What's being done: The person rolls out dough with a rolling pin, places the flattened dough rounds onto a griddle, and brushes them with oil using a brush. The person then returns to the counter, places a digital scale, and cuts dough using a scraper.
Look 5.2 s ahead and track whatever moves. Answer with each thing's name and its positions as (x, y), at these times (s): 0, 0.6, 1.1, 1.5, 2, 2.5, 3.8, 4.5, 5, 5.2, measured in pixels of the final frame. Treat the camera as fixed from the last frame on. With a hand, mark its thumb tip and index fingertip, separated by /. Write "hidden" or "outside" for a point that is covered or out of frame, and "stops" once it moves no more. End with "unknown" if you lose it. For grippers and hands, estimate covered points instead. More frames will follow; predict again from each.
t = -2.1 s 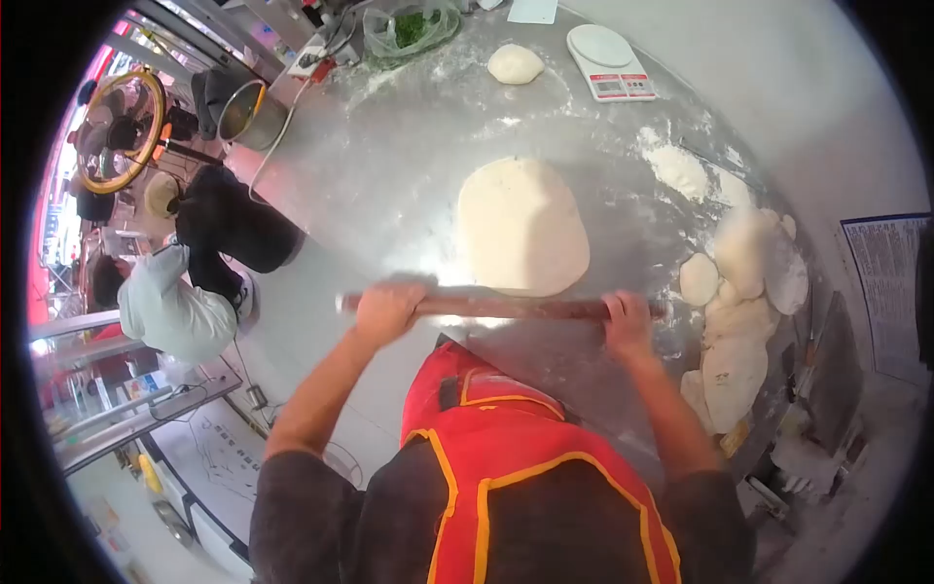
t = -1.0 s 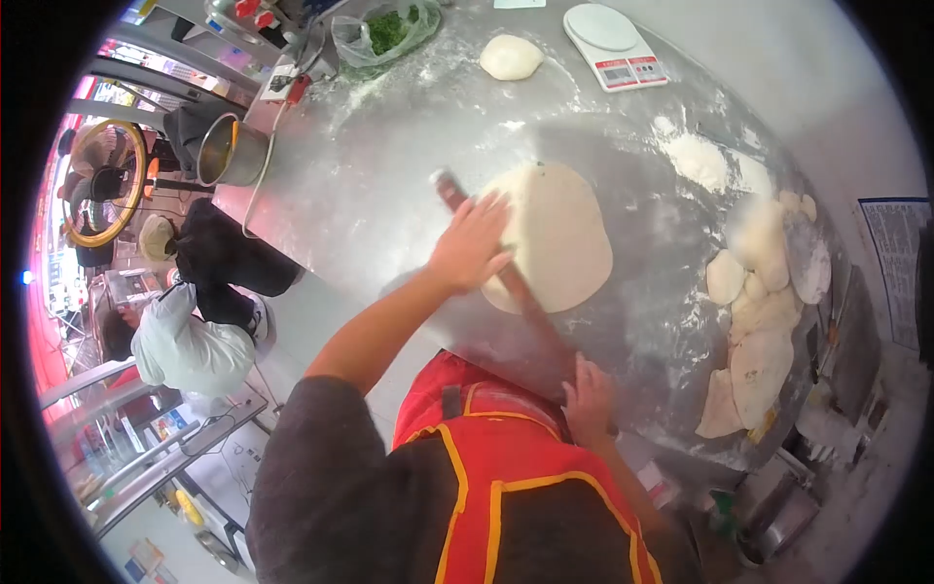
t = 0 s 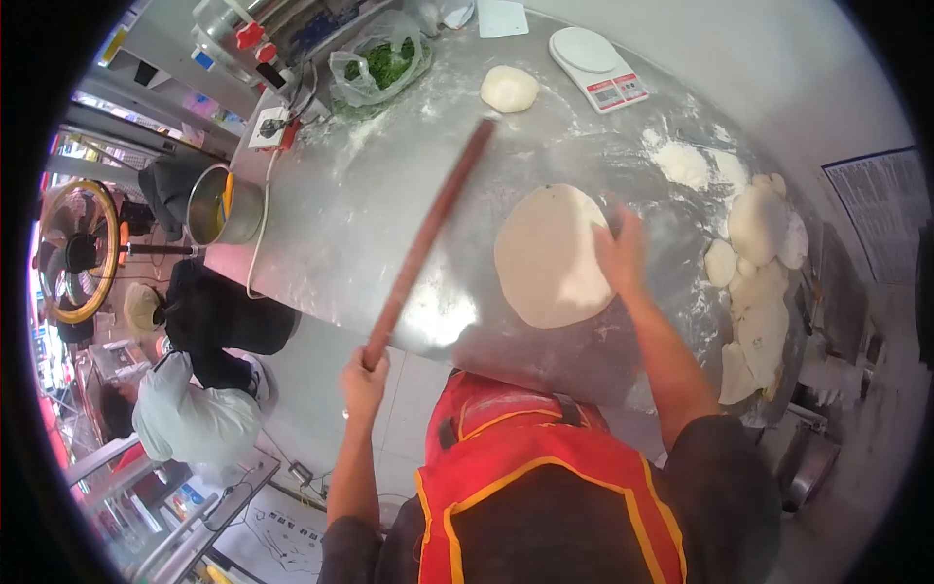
long wooden rolling pin: (426, 238) (349, 215) (349, 215) (349, 215) (349, 215) (349, 215) (355, 231) (471, 308) (518, 266) (513, 207)
flattened dough round: (555, 255) (512, 317) (792, 335) (765, 334) stops
dough piece: (719, 263) (719, 263) (719, 263) (719, 264) (563, 253) (560, 234) (624, 253) (529, 255) stops
left hand: (384, 354)/(371, 353) (517, 296)/(525, 287) (795, 332)/(794, 319) (719, 261)/(712, 234) (565, 251)/(539, 242) (558, 228)/(548, 215) (354, 259)/(336, 246) (451, 325)/(454, 314) (479, 258)/(458, 222) (487, 157)/(461, 129)
right hand: (599, 229)/(617, 209) (549, 389)/(548, 371) (795, 372)/(801, 361) (769, 392)/(767, 394) (667, 186)/(688, 171) (634, 272)/(647, 241) (606, 249)/(623, 225) (592, 276)/(596, 236) (620, 264)/(634, 235) (623, 177)/(634, 150)

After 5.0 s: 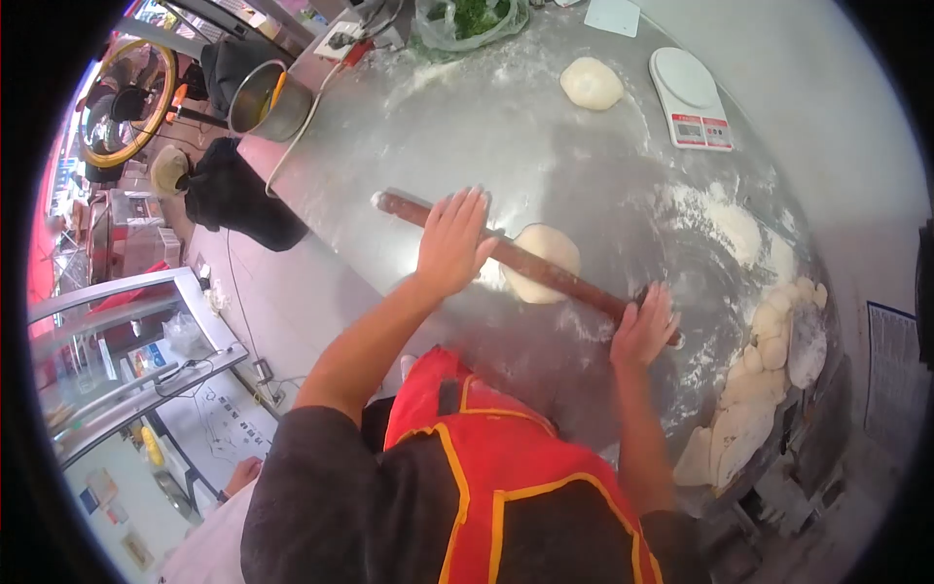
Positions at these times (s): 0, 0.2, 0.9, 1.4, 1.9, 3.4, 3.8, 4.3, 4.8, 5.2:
long wooden rolling pin: (528, 264) (549, 203) (501, 290) (542, 276) (543, 279) (551, 320) (549, 368) (535, 400) (510, 341) (551, 251)
dough piece: (541, 263) (541, 263) (548, 264) (573, 280) (573, 280) (573, 280) (581, 293) (691, 324) (577, 250) (577, 250)
left hand: (491, 241)/(483, 197) (539, 143)/(525, 105) (462, 293)/(465, 287) (510, 247)/(501, 204) (500, 267)/(492, 220) (482, 314)/(495, 279) (486, 362)/(493, 352) (482, 381)/(490, 371) (450, 325)/(464, 305) (523, 200)/(521, 156)
right hand: (632, 305)/(657, 283) (671, 220)/(694, 197) (555, 235)/(560, 225) (637, 294)/(659, 271) (622, 321)/(644, 296) (614, 364)/(638, 341) (602, 290)/(621, 269) (671, 319)/(675, 313) (586, 365)/(607, 343) (652, 281)/(678, 262)

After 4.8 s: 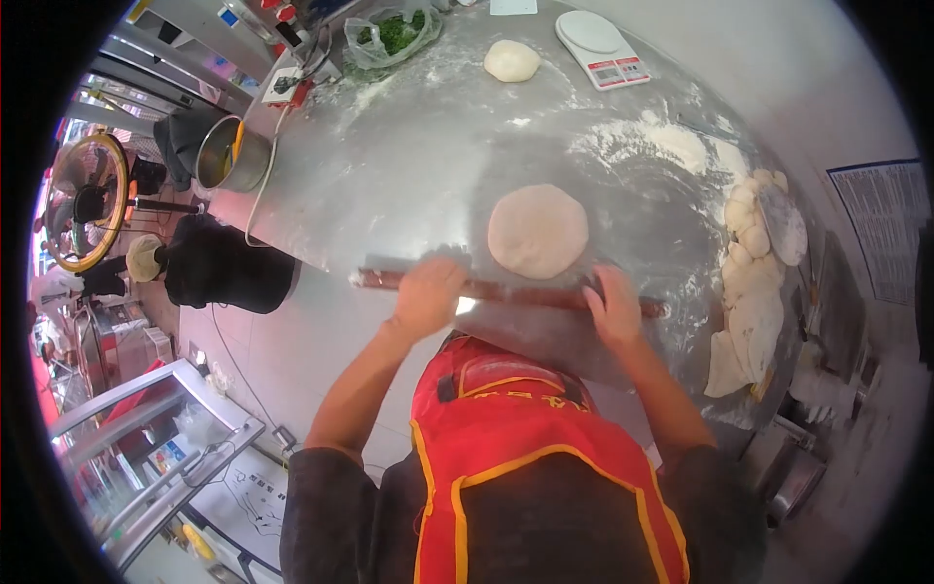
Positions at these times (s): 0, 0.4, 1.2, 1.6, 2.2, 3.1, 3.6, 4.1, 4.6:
long wooden rolling pin: (511, 293) (522, 204) (536, 124) (524, 187) (520, 167) (510, 290) (481, 315) (505, 304) (533, 264)
dough piece: (537, 231) (537, 231) (537, 231) (537, 231) (537, 231) (557, 175) (514, 169) (524, 191) (552, 186)
left hand: (452, 296)/(460, 272) (483, 168)/(470, 132) (502, 71)/(484, 41) (471, 142)/(457, 108) (473, 117)/(457, 84) (433, 307)/(432, 294) (439, 327)/(434, 315) (443, 322)/(445, 304) (465, 268)/(452, 234)
right hand: (587, 294)/(598, 267) (618, 205)/(635, 182) (622, 103)/(637, 81) (615, 182)/(630, 158) (617, 147)/(630, 123) (581, 140)/(599, 120) (519, 218)/(508, 188) (560, 176)/(576, 158) (623, 287)/(637, 262)

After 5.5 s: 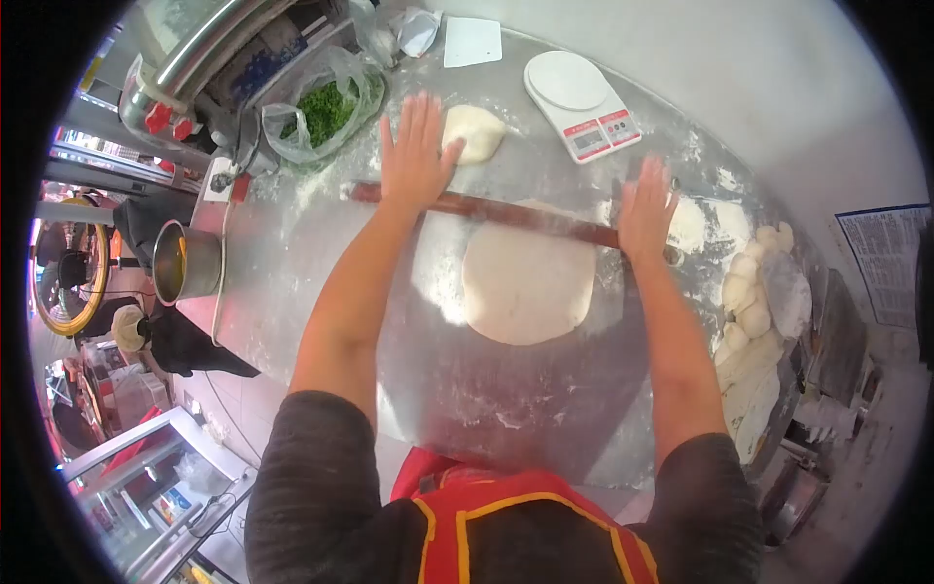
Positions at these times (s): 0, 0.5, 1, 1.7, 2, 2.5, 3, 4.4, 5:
long wooden rolling pin: (511, 215) (499, 310) (485, 391) (422, 331) (480, 366) (524, 391) (543, 342) (400, 306) (316, 261)
dough piece: (528, 274) (528, 274) (528, 274) (528, 274) (528, 274) (528, 274) (528, 274) (532, 256) (426, 274)
left hand: (457, 144)/(436, 104) (424, 279)/(402, 245) (427, 468)/(414, 452) (362, 438)/(348, 430) (403, 462)/(394, 458) (466, 477)/(451, 470) (546, 341)/(544, 295) (340, 385)/(329, 376) (485, 337)/(473, 304)
right hand: (627, 185)/(647, 160) (605, 303)/(620, 273) (556, 347)/(549, 313) (395, 240)/(381, 207) (507, 319)/(503, 279) (571, 354)/(567, 321) (599, 446)/(615, 428) (591, 331)/(618, 311) (429, 415)/(426, 393)

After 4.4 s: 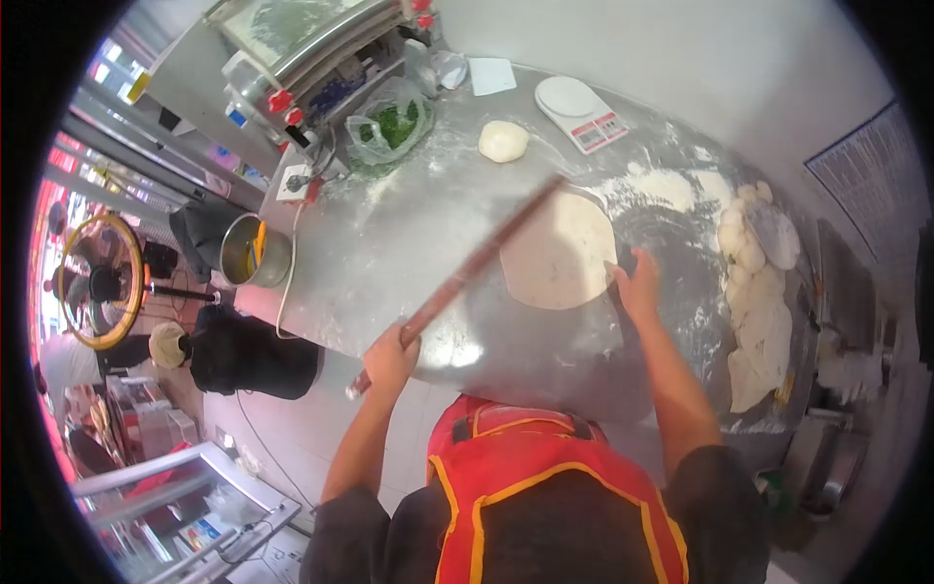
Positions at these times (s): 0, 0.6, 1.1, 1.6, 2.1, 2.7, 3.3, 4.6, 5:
long wooden rolling pin: (460, 280) (384, 248) (384, 248) (384, 248) (384, 248) (384, 248) (384, 248) (396, 271) (547, 330)
dough piece: (558, 250) (496, 257) (736, 262) (764, 336) stops
dough piece: (504, 140) (504, 140) (504, 140) (504, 140) (504, 140) (556, 181) (581, 228) (580, 291) (567, 299)
left hand: (417, 339)/(405, 333) (542, 266)/(529, 246) (763, 303)/(762, 286) (653, 306)/(656, 281) (506, 198)/(489, 178) (557, 176)/(541, 166) (582, 220)/(569, 199) (388, 300)/(384, 288) (527, 343)/(524, 329)
right hand: (618, 268)/(635, 248) (511, 317)/(508, 297) (755, 339)/(743, 312) (703, 334)/(716, 316) (570, 235)/(579, 204) (615, 228)/(627, 207) (597, 224)/(604, 212) (573, 286)/(581, 263) (639, 330)/(636, 302)

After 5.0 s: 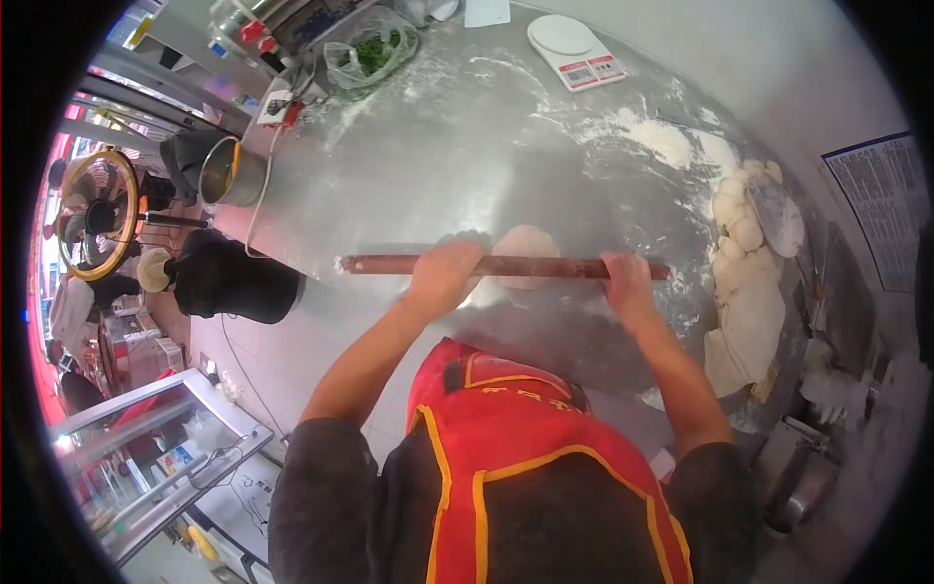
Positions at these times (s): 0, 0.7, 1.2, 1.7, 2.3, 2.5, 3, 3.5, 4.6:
long wooden rolling pin: (504, 266) (519, 217) (520, 199) (516, 256) (524, 278) (527, 244) (526, 264) (522, 309) (521, 302)
dough piece: (525, 257) (525, 257) (525, 257) (523, 229) (544, 256) (544, 256) (544, 256) (544, 256) (475, 256)
left hand: (470, 273)/(468, 258) (465, 180)/(441, 150) (471, 172)/(446, 145) (450, 274)/(452, 259) (463, 273)/(452, 241) (475, 201)/(461, 168) (470, 251)/(456, 219) (461, 302)/(441, 264) (446, 315)/(451, 297)
right hand: (604, 282)/(603, 249) (601, 195)/(613, 172) (602, 200)/(617, 177) (522, 213)/(530, 188) (605, 278)/(617, 252) (610, 216)/(623, 192) (611, 265)/(622, 240) (608, 310)/(622, 280) (449, 232)/(447, 219)

